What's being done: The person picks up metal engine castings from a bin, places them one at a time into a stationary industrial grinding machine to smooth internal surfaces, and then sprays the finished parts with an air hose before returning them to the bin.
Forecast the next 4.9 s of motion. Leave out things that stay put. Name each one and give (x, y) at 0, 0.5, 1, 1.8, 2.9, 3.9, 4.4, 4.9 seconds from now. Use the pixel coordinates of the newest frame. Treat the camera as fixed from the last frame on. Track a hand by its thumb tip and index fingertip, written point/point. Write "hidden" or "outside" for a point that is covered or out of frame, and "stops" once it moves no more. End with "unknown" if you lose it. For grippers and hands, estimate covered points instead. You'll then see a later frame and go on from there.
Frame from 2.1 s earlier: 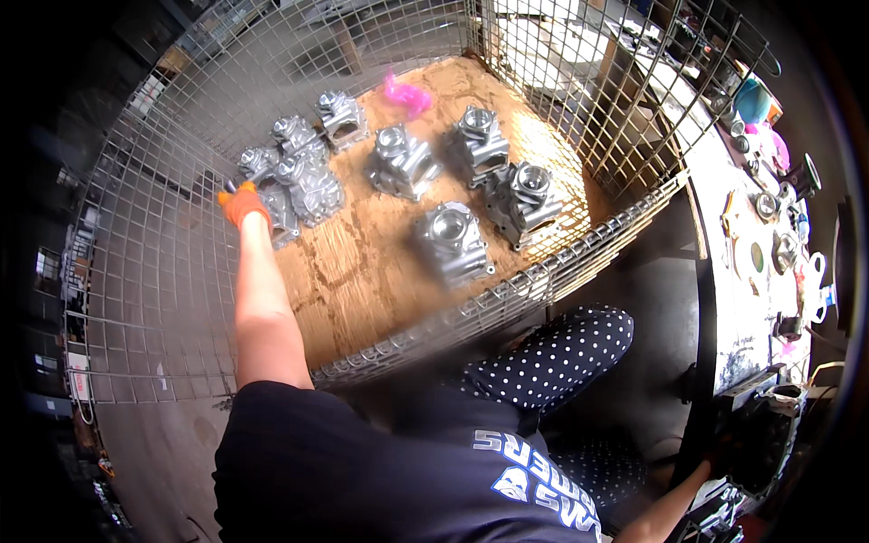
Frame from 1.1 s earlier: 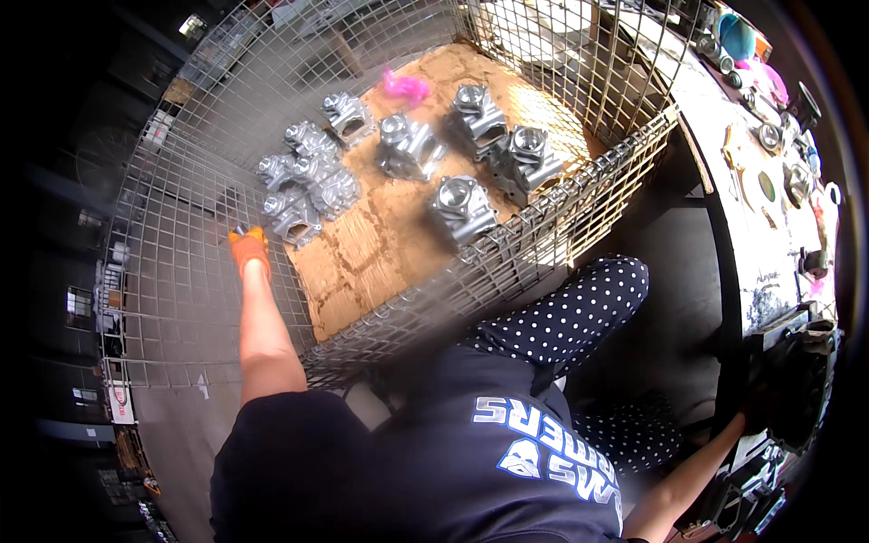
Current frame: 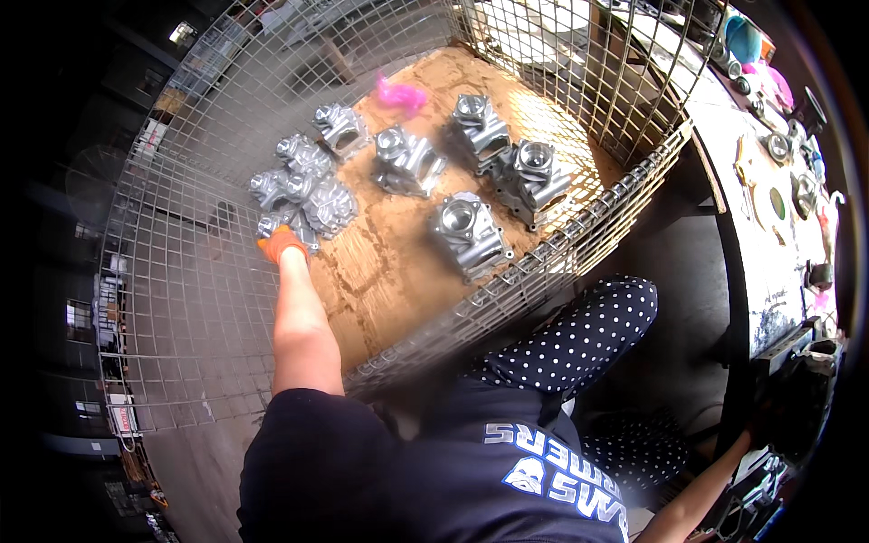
long metal hook with black handle: (269, 233) (288, 257) (259, 276) (255, 284) (254, 330) (264, 182) (307, 196) (315, 189)
silver engine casting: (289, 227) (289, 227) (289, 227) (289, 227) (350, 322) (334, 323) stops
silver engine casting: (798, 400) (800, 397) (798, 400) (805, 390) (807, 386) (799, 396) (802, 404) (802, 382)
left hand: (283, 230)/(277, 229) (303, 268)/(299, 265) (271, 269)/(267, 270) (226, 287)/(216, 272) (198, 298)/(193, 271) (246, 187)/(242, 191) (315, 207)/(314, 198) (323, 178)/(326, 180)

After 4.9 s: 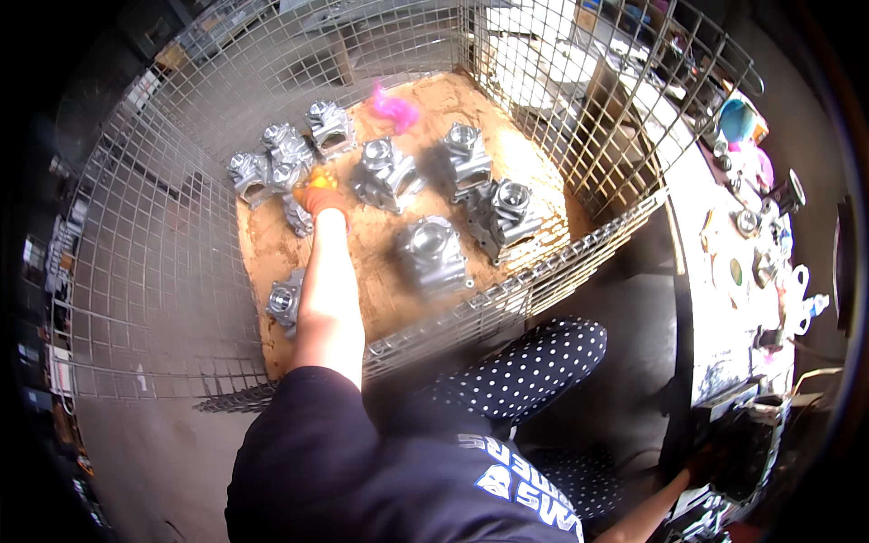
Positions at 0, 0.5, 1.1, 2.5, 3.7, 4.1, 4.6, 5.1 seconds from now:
long metal hook with black handle: (312, 174) (322, 182) (265, 232) (255, 186) (300, 139) (289, 158) (229, 12) (729, 316)
silver engine casting: (297, 204) (297, 204) (297, 204) (357, 259) (374, 236) (374, 236) (374, 236) hidden
silver engine casting: (330, 129) (330, 129) (330, 129) (330, 129) (360, 151) (332, 189) (350, 183) (350, 183)
silver engine casting: (744, 448) (742, 460) (745, 458) (742, 452) (741, 467) (739, 458) (740, 459) (731, 453)
left hand: (323, 165)/(325, 168) (321, 188)/(313, 191) (283, 225)/(274, 231) (271, 193)/(264, 184) (300, 142)/(292, 133) (268, 126)/(262, 119) (291, 1)/outside (737, 338)/(739, 328)
right hand: (718, 454)/(731, 456) (715, 448)/(725, 455) (711, 453)/(722, 456) (716, 445)/(726, 451) (709, 466)/(720, 470) (713, 459)/(722, 464) (707, 452)/(715, 459) (701, 448)/(709, 450)

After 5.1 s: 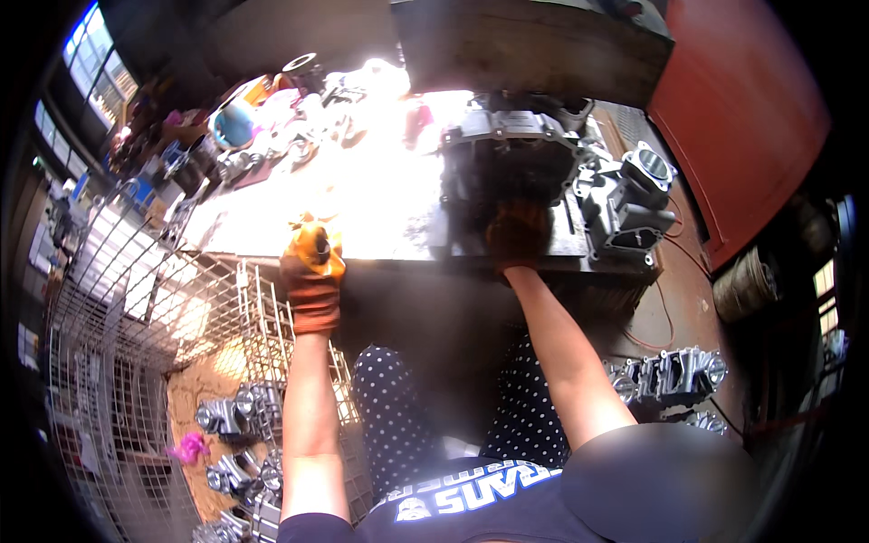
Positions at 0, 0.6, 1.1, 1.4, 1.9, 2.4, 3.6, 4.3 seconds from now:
long metal hook with black handle: (320, 242) (362, 218) stops
silver engine casting: hidden hidden hidden hidden hidden hidden (283, 516) (165, 520)
silver engine casting: (509, 176) (509, 183) (519, 191) (604, 291) (660, 464) (619, 446) hidden hidden
left hand: (331, 240)/(320, 239) (427, 200)/(401, 171) (445, 178)/(447, 164) (512, 292)/(509, 249) (611, 473)/(644, 472) (313, 290)/(307, 260) (276, 496)/(267, 498) (168, 520)/(157, 512)
right hand: (496, 225)/(503, 209) (554, 217)/(573, 198) (617, 189)/(606, 181) (688, 216)/(655, 221) (699, 472)/(699, 455) (645, 449)/(653, 440) (629, 399)/(634, 388) (270, 354)/(262, 343)

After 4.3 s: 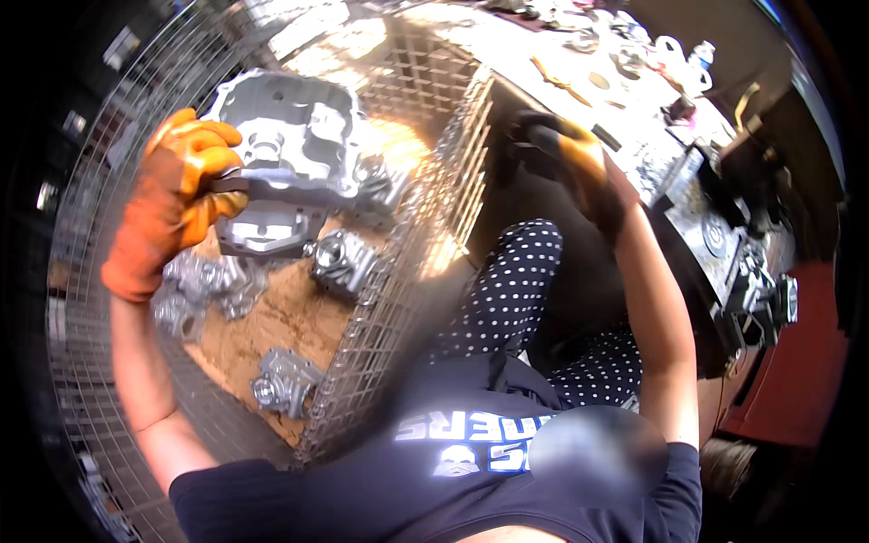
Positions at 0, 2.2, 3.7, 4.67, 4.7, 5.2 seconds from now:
long metal hook with black handle: (614, 129) (614, 129) (614, 129) (661, 126) (641, 100) outside
silver engine casting: (282, 160) (718, 205) (722, 207) (735, 225) (724, 204) (717, 197)
left hand: (224, 193)/(230, 168) (712, 154)/(715, 138) (667, 205)/(660, 166) (644, 133)/(640, 125) (643, 119)/(635, 109) (310, 51)/(324, 50)
right hand: (552, 136)/(530, 125) (749, 251)/(764, 255) (701, 226)/(716, 213) (701, 233)/(717, 221) (700, 229)/(716, 216) (694, 221)/(707, 215)

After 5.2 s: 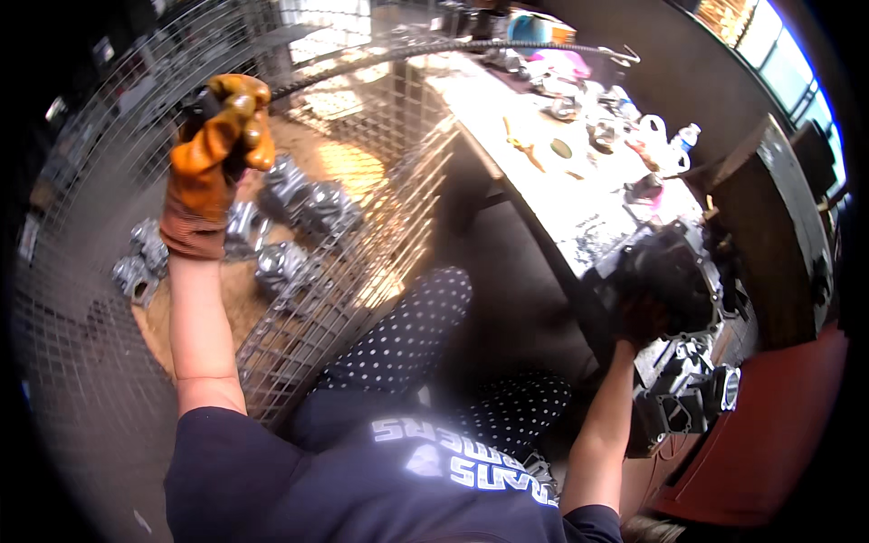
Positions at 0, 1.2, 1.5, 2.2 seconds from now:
long metal hook with black handle: (387, 57) (112, 296) (136, 292) (126, 266)
left hand: (244, 103)/(261, 98) (126, 295)/(125, 290) (144, 291)/(144, 290) (98, 254)/(92, 248)

